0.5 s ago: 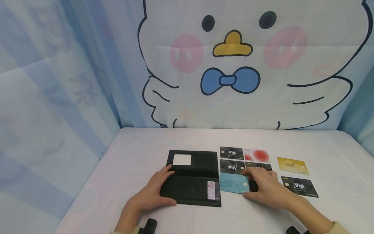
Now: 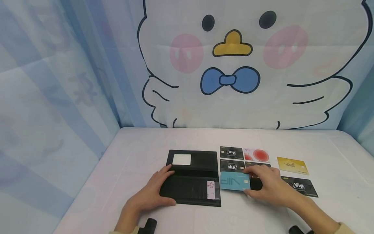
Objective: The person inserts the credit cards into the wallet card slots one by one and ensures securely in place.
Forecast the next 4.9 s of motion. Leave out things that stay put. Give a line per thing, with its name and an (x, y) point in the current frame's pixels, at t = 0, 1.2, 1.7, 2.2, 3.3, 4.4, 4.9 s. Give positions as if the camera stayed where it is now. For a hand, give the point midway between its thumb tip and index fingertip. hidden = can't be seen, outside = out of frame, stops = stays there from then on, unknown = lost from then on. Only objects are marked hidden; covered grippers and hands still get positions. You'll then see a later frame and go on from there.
teal VIP card: (235, 181) (220, 186) (218, 188) (217, 188) (215, 189) (211, 189) (211, 189)
right hand: (243, 182) (229, 185) (226, 187) (225, 187) (221, 188) (216, 190) (217, 190)

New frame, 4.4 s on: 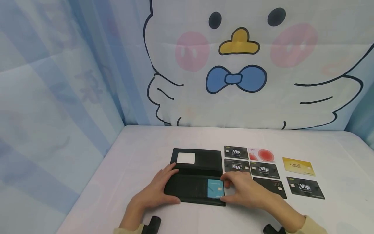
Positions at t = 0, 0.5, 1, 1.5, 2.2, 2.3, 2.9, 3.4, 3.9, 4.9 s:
right hand: (221, 189) (221, 190) (219, 189) (217, 189) (213, 189) (213, 189) (212, 189) (216, 188) (226, 183) (249, 181)

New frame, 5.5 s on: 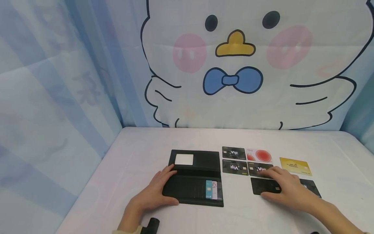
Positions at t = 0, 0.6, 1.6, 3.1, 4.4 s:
plain black chip card: (266, 187) (266, 187) (267, 186) (266, 186) (231, 184)
right hand: (258, 184) (270, 187) (272, 186) (272, 187) (238, 182)

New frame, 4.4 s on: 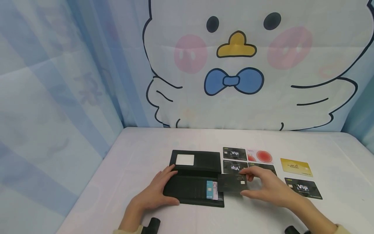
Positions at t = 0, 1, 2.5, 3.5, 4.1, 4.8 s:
plain black chip card: (233, 183) (217, 188) (216, 188) (213, 190) (211, 190) (207, 190)
right hand: (239, 182) (225, 187) (222, 187) (220, 190) (217, 189) (212, 190)

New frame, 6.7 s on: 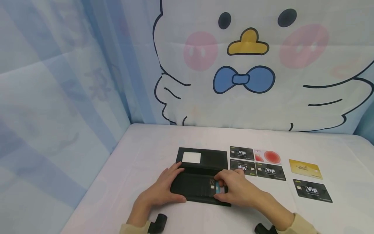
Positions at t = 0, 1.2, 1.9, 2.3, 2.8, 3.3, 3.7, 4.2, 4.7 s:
right hand: (214, 188) (238, 182) (266, 183) (281, 185) (297, 184) (312, 187) (314, 189) stops

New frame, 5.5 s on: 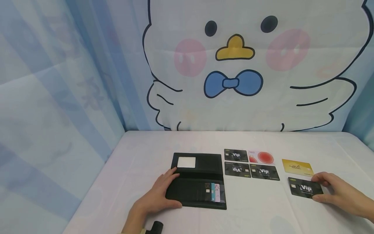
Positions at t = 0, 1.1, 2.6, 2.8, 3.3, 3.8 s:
black card with white Vip lettering: (306, 188) (308, 189) (229, 185) (222, 187) (217, 189) (216, 190)
right hand: (310, 187) (311, 189) (233, 184) (227, 185) (223, 187) (220, 188)

